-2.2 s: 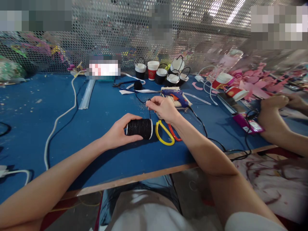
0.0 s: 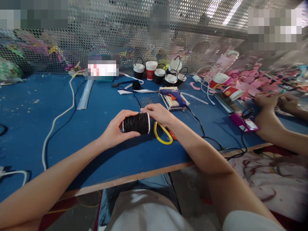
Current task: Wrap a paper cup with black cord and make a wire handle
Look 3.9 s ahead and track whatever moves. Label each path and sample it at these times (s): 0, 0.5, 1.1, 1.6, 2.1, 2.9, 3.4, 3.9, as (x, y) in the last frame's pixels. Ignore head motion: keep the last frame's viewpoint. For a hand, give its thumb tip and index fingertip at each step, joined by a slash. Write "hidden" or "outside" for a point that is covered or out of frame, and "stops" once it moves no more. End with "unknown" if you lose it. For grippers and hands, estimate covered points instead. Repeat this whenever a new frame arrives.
paper cup wrapped in black cord: (136, 124) (133, 118) (134, 121) (138, 127) (136, 124) (133, 118) (130, 114) (128, 112)
blue hot glue gun: (175, 96) (175, 96) (175, 96) (175, 96) (175, 96) (176, 90) (165, 99) (160, 104)
black cord: (141, 107) (138, 102) (138, 102) (135, 105) (131, 95) stops
left hand: (139, 134)/(138, 115) (138, 129)/(133, 109) (137, 125)/(135, 113) (139, 135)/(140, 115) (139, 132)/(139, 115) (135, 126)/(135, 110) (132, 122)/(131, 107) (129, 120)/(130, 107)
right hand: (140, 109)/(144, 115) (139, 121)/(140, 122) (151, 107)/(147, 111) (148, 101)/(135, 113) (165, 95)/(162, 98) (178, 98)/(182, 93) (159, 107)/(160, 109) (154, 112)/(155, 112)

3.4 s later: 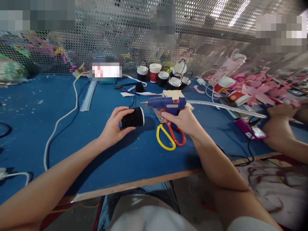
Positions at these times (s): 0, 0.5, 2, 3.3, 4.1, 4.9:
blue hot glue gun: (169, 105) (164, 110) (164, 112) (164, 113) (164, 114) (163, 116)
right hand: (162, 113)/(164, 114) (157, 117)/(158, 117) (161, 118)/(160, 118) (160, 120)/(160, 119) (160, 121)/(158, 119) (159, 122)/(157, 120)

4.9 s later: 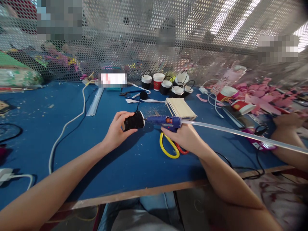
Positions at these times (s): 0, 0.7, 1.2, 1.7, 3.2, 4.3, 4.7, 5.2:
paper cup wrapped in black cord: (133, 121) (134, 121) (136, 123) (138, 125) (133, 120) (138, 125) stops
blue hot glue gun: (167, 122) (168, 122) (168, 120) (168, 119) (166, 123) (167, 119) (183, 106) (179, 103)
left hand: (135, 129)/(135, 115) (135, 129)/(134, 115) (137, 131)/(138, 118) (137, 133)/(141, 122) (136, 128)/(132, 113) (138, 133)/(141, 121) stops
right hand: (163, 128)/(161, 127) (163, 128)/(163, 128) (164, 126)/(164, 124) (164, 125)/(163, 122) (164, 130)/(165, 130) (164, 125)/(165, 124) (175, 113)/(177, 111) (180, 105)/(184, 107)

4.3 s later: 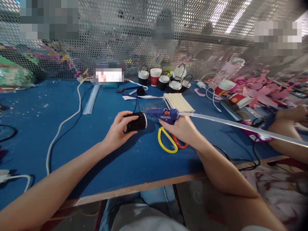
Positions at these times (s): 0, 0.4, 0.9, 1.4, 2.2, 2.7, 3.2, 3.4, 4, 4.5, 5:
paper cup wrapped in black cord: (135, 122) (135, 121) (135, 122) (138, 126) (135, 130) (138, 132) (140, 131) (141, 130) (142, 128) (140, 128) (139, 128)
blue hot glue gun: (164, 114) (180, 100) (177, 98) (179, 103) stops
black cord: (137, 104) (137, 104) (137, 104) (137, 104) (154, 110) (151, 110) (151, 110) (151, 109) (151, 109) (150, 110) (148, 111)
left hand: (135, 130)/(138, 118) (137, 130)/(136, 116) (136, 128)/(138, 117) (139, 133)/(142, 122) (134, 123)/(136, 119) (137, 130)/(139, 122) (138, 135)/(141, 122) (140, 136)/(141, 123) (141, 139)/(140, 116) (142, 140)/(140, 119) (142, 136)/(139, 120)
right hand: (161, 121)/(162, 120) (172, 108)/(175, 106) (177, 100)/(182, 102) unknown

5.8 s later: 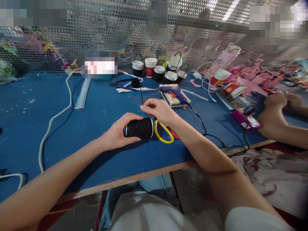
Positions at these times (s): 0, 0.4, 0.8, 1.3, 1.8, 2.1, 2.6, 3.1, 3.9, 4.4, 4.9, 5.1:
paper cup wrapped in black cord: (139, 128) (140, 133) (134, 122) (133, 120) (132, 117) (129, 113) (128, 112) (129, 113) (126, 112) (129, 113) stops
blue hot glue gun: (175, 92) (175, 92) (175, 92) (176, 91) (176, 85) (166, 94) (163, 103) (162, 106) stops
black cord: (142, 103) (138, 106) (132, 94) stops
left hand: (140, 139)/(143, 119) (141, 146)/(147, 123) (138, 133)/(137, 114) (136, 128)/(135, 111) (133, 126)/(135, 110) (130, 122)/(132, 107) (129, 121)/(131, 106) (130, 121)/(133, 109) (129, 119)/(126, 104) (130, 121)/(132, 107) (131, 123)/(136, 113) (131, 122)/(133, 109)
right hand: (139, 108)/(144, 111) (138, 114)/(142, 115) (170, 89)/(164, 88) (178, 99)/(177, 97) (173, 100)/(174, 94) (161, 112)/(159, 107) (157, 111)/(155, 107) (155, 113)/(157, 112) (157, 116)/(161, 118) (157, 114)/(158, 114) (157, 113)/(156, 109) (157, 114)/(157, 113)

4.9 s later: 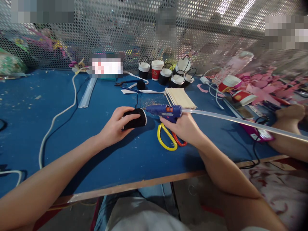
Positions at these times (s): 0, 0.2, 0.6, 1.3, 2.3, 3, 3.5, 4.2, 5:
paper cup wrapped in black cord: (135, 119) (133, 118) (130, 115) (129, 114) (131, 116) (138, 124) (138, 128) stops
blue hot glue gun: (167, 112) (168, 112) (170, 113) (167, 115) (186, 93) (186, 102) stops
black cord: (138, 99) (138, 99) (138, 99) (138, 99) (138, 99) (138, 99) (155, 106) (152, 106) (149, 106)
left hand: (134, 127)/(139, 116) (133, 126)/(137, 112) (132, 123)/(132, 107) (132, 122)/(129, 106) (134, 124)/(133, 108) (137, 134)/(144, 121) (140, 139)/(141, 118) (141, 142)/(144, 122) (141, 141)/(144, 119)
right hand: (162, 118)/(161, 114) (161, 119)/(162, 118) (162, 119)/(164, 120) (161, 121)/(165, 122) (183, 96)/(189, 102) (144, 100)/(139, 116) (151, 102)/(150, 106) (146, 107)/(151, 114) (144, 111)/(151, 116)

